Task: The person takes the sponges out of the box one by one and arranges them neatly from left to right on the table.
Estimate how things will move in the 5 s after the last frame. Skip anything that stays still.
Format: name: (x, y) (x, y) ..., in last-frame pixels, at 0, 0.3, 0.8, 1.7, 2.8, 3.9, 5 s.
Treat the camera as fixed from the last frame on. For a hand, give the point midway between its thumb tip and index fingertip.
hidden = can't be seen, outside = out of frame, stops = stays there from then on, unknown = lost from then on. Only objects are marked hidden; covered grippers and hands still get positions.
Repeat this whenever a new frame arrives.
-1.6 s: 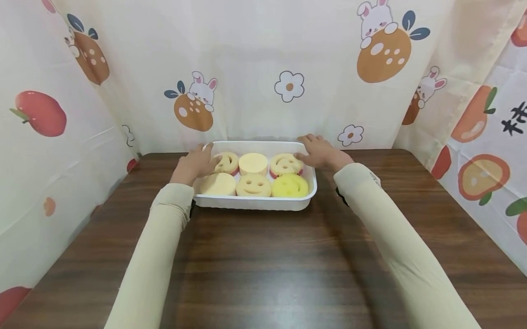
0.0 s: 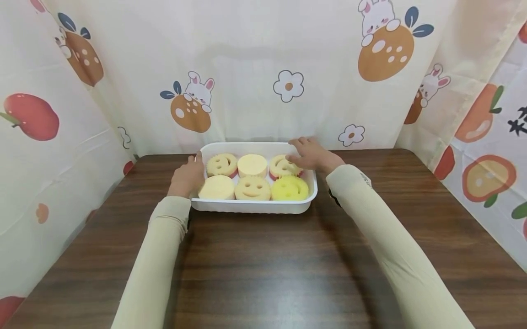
right hand: (288, 151) (285, 153) (281, 154) (277, 158) (279, 160) (278, 159) (281, 151)

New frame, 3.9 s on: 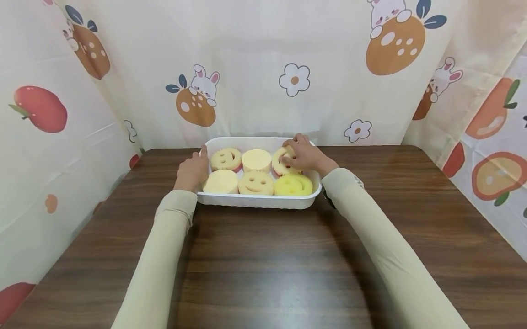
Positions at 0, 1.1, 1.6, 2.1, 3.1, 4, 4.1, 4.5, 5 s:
pale yellow and pink smiley sponge: (287, 161) (288, 158) (288, 158) (290, 156) (305, 142) (321, 142) (324, 142) (330, 143) (334, 147)
right hand: (283, 154) (286, 146) (288, 145) (291, 140) (310, 124) (328, 123) (331, 123) (338, 126) (341, 129)

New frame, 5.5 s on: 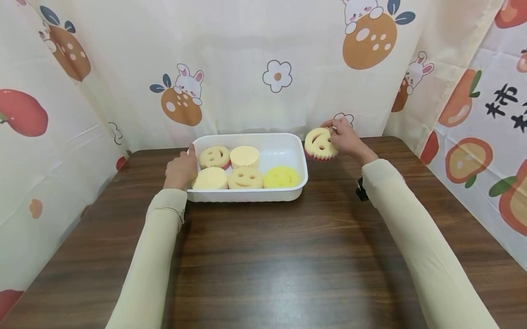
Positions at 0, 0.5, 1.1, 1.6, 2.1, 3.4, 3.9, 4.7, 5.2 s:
pale yellow and pink smiley sponge: (321, 144) (322, 150) (323, 149) (321, 153) (321, 156) stops
right hand: (328, 128) (327, 133) (330, 134) (328, 138) (328, 144) (325, 139) (322, 131) (301, 130) (291, 127)

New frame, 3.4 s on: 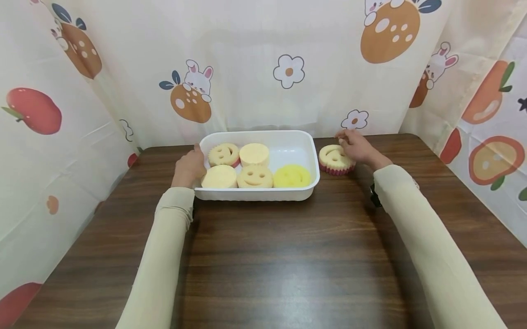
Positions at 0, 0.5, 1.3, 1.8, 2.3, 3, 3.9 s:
right hand: (339, 138) (336, 129) (313, 128) (303, 126) (292, 127) (283, 133) (277, 139)

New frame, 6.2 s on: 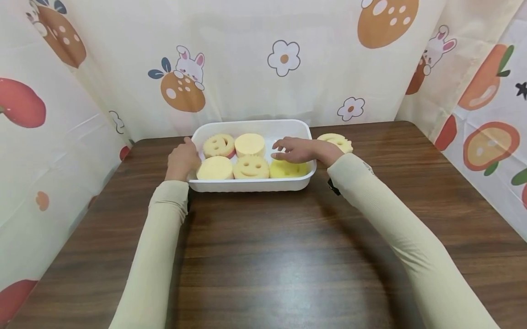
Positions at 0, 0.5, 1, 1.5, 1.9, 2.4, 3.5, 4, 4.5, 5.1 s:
bright yellow smiley sponge: (289, 169) (289, 169) (289, 169) (288, 169) (289, 168) (289, 168) (287, 165) (288, 163) (287, 159) (289, 154)
right hand: (273, 153) (273, 158) (273, 163) (274, 163) (275, 161) (276, 159) (275, 152) (276, 149) (277, 142) (281, 136)

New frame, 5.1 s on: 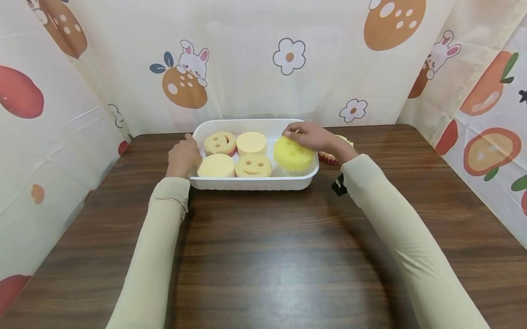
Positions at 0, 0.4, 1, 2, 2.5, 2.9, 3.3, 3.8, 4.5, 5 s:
bright yellow smiley sponge: (294, 154) (298, 148) (307, 142) (332, 137) (352, 136) (359, 135) (365, 136) (375, 141) (375, 148) (374, 152)
right hand: (285, 135) (292, 129) (303, 123) (332, 118) (356, 118) (365, 118) (373, 118) (385, 121) (384, 130) (385, 139)

